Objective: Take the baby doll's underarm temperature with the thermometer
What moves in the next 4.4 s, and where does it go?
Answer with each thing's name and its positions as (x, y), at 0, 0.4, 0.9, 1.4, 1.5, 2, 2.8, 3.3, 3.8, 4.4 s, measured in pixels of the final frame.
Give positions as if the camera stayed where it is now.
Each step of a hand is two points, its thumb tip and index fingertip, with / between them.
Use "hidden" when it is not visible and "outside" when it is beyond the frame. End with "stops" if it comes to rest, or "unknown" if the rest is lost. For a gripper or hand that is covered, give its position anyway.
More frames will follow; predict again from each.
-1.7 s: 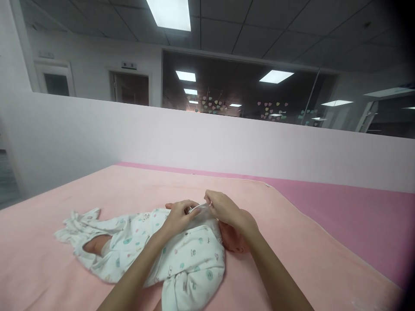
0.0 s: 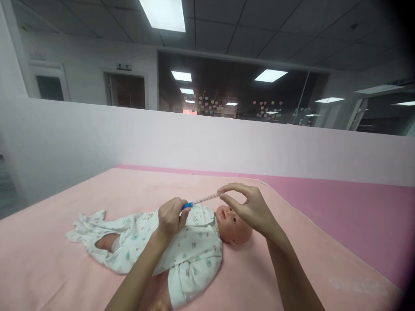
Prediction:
glass thermometer with blue end: (202, 200) (211, 200) (248, 257) (254, 271) stops
white patterned doll onesie: (167, 246) (167, 246) (167, 246) (167, 246) (167, 246) (157, 249) stops
left hand: (188, 208)/(189, 206) (194, 204)/(196, 197) (210, 216)/(214, 211) (211, 220)/(216, 219) (212, 219)/(214, 219) (209, 217)/(210, 216) (203, 216)/(206, 213) (206, 220)/(210, 216) (205, 226)/(212, 220) (203, 224)/(206, 222)
right hand: (225, 194)/(220, 194) (240, 204)/(234, 202) (272, 278)/(270, 272) (276, 298)/(270, 303) (276, 300)/(270, 305) (271, 301)/(269, 309) (208, 227)/(203, 226) (209, 225)/(204, 222) (210, 225)/(205, 219) (210, 225)/(205, 223)

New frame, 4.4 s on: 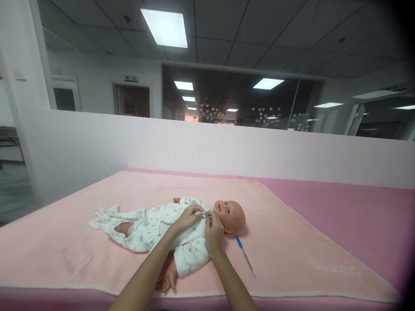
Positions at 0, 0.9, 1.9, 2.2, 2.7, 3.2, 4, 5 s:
white patterned doll onesie: (165, 227) (165, 226) (163, 232) (162, 232) (161, 231) (163, 235) stops
left hand: (203, 215)/(206, 214) (202, 214)/(207, 213) (187, 217)/(192, 217) (188, 217)/(191, 216) (192, 215)/(193, 215) (193, 215)/(195, 215) (194, 221)/(196, 216) (192, 220)/(195, 216)
right hand: (209, 215)/(205, 214) (205, 218)/(204, 218) (195, 219)/(193, 218) (195, 220)/(195, 222) (196, 218)/(193, 219) stops

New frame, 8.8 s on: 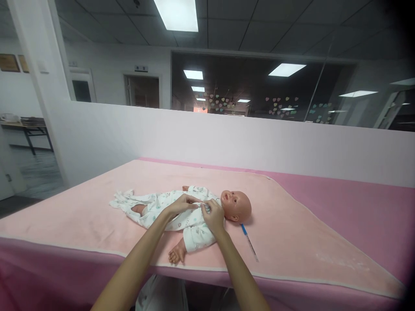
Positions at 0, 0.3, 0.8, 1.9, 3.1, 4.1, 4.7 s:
left hand: (199, 208)/(203, 202) (199, 205)/(203, 203) (197, 206)/(200, 205) (192, 204)/(193, 206) (180, 204)/(182, 207) (181, 208)/(183, 208) (186, 209)/(187, 210)
right hand: (205, 204)/(202, 206) (204, 204)/(205, 205) (206, 202)/(206, 205) (202, 204)/(201, 202) (186, 207)/(181, 204) (187, 206)/(183, 205) (188, 202)/(187, 204)

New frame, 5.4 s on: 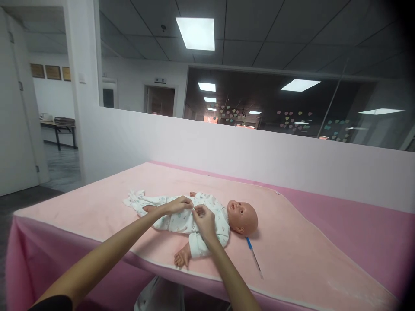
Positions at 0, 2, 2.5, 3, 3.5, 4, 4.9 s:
glass thermometer with blue end: (254, 257) (254, 257) (254, 257) (254, 257) (254, 257) (254, 254) (232, 198)

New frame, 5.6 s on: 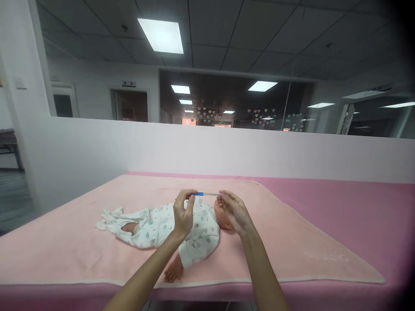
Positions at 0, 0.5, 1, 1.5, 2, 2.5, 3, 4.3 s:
glass thermometer with blue end: (208, 194) (207, 193) (224, 169) (261, 143) (255, 193) (251, 226) (249, 249) (245, 246)
left hand: (193, 195)/(197, 192) (192, 193)/(196, 191) (187, 213)/(190, 211) (186, 218)/(189, 216) (185, 220)/(189, 217) (186, 220)/(190, 217) (187, 220)/(190, 216) (206, 209)/(208, 209)
right hand: (223, 194)/(220, 192) (223, 191)/(219, 191) (231, 163)/(228, 168) (240, 138)/(246, 159) (204, 178)/(206, 186) (208, 196)/(213, 202) (250, 249)/(251, 249) (211, 214)/(208, 212)

